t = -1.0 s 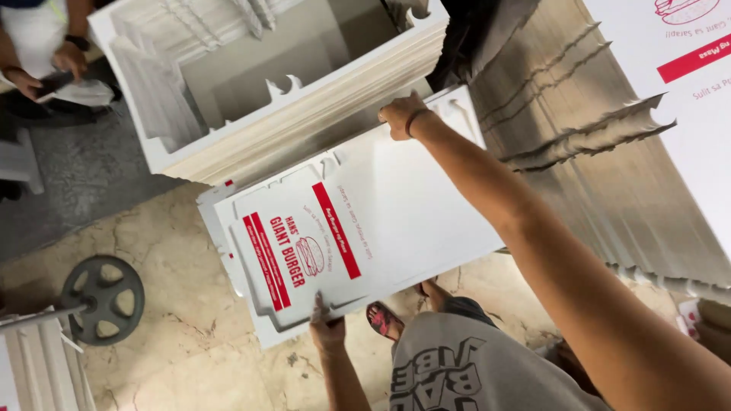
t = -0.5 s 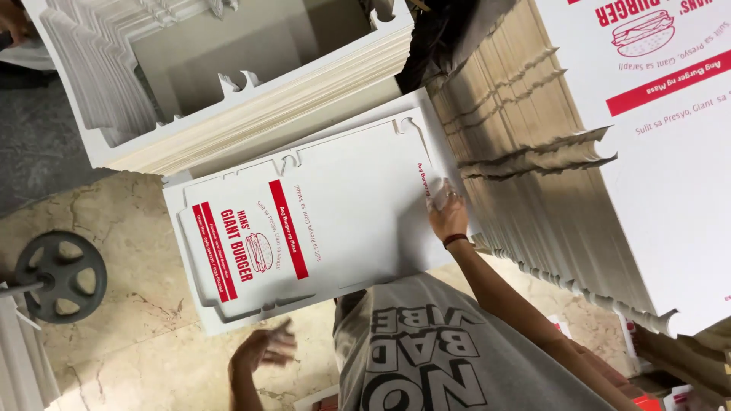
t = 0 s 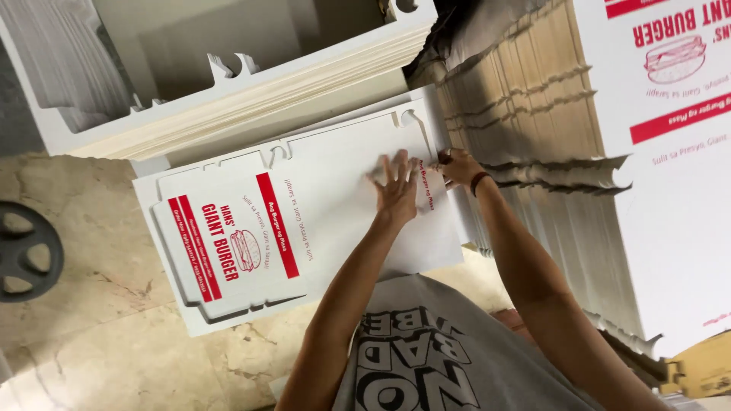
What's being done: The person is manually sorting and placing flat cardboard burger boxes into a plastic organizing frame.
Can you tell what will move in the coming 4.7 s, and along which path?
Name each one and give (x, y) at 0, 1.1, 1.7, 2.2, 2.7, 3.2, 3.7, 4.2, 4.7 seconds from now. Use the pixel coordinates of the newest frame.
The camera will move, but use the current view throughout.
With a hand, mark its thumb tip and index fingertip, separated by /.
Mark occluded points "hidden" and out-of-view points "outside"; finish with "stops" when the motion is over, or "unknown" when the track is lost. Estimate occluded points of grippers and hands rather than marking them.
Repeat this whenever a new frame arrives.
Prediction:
stack of white Giant Burger die-cut cardboard sheets: (304, 215) (311, 206) (311, 205) (328, 208) (334, 202) (327, 207) (314, 205) (322, 206) (316, 205)
left hand: (417, 210)/(416, 164) (430, 244)/(438, 209) (442, 251)/(442, 205) (443, 240)/(445, 199) (450, 253)/(451, 210) (453, 238)/(449, 204) (442, 239)/(441, 191) (441, 249)/(453, 205) (426, 239)/(447, 198)
right hand: (434, 164)/(437, 165) (450, 236)/(462, 238) (452, 247)/(443, 263) (457, 240)/(442, 238) (455, 218)/(460, 214) (450, 229)/(469, 241) (453, 243)/(456, 274) (467, 240)/(456, 246) (455, 240)/(449, 256)

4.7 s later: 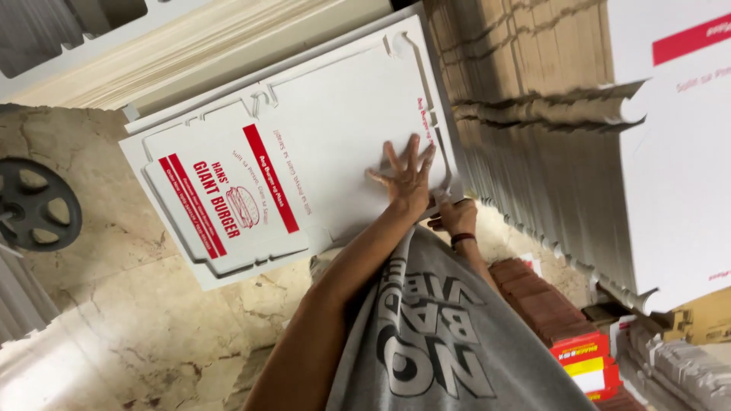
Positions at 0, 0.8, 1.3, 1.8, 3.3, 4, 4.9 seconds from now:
stack of white Giant Burger die-cut cardboard sheets: (294, 160) (305, 166) (309, 175) (307, 175) (320, 177) (303, 169) (295, 174)
left hand: (410, 194)/(432, 150) (340, 223)/(351, 186) (329, 239)/(329, 195) (320, 232)/(332, 190) (318, 227)/(327, 184) (173, 154)/(157, 138) (197, 262)/(202, 264)
right hand: (440, 195)/(435, 211) (411, 223)/(398, 233) (345, 237)/(339, 256) (341, 235)/(346, 262) (343, 245)/(339, 265) (462, 191)/(493, 187) (434, 149)/(452, 144)

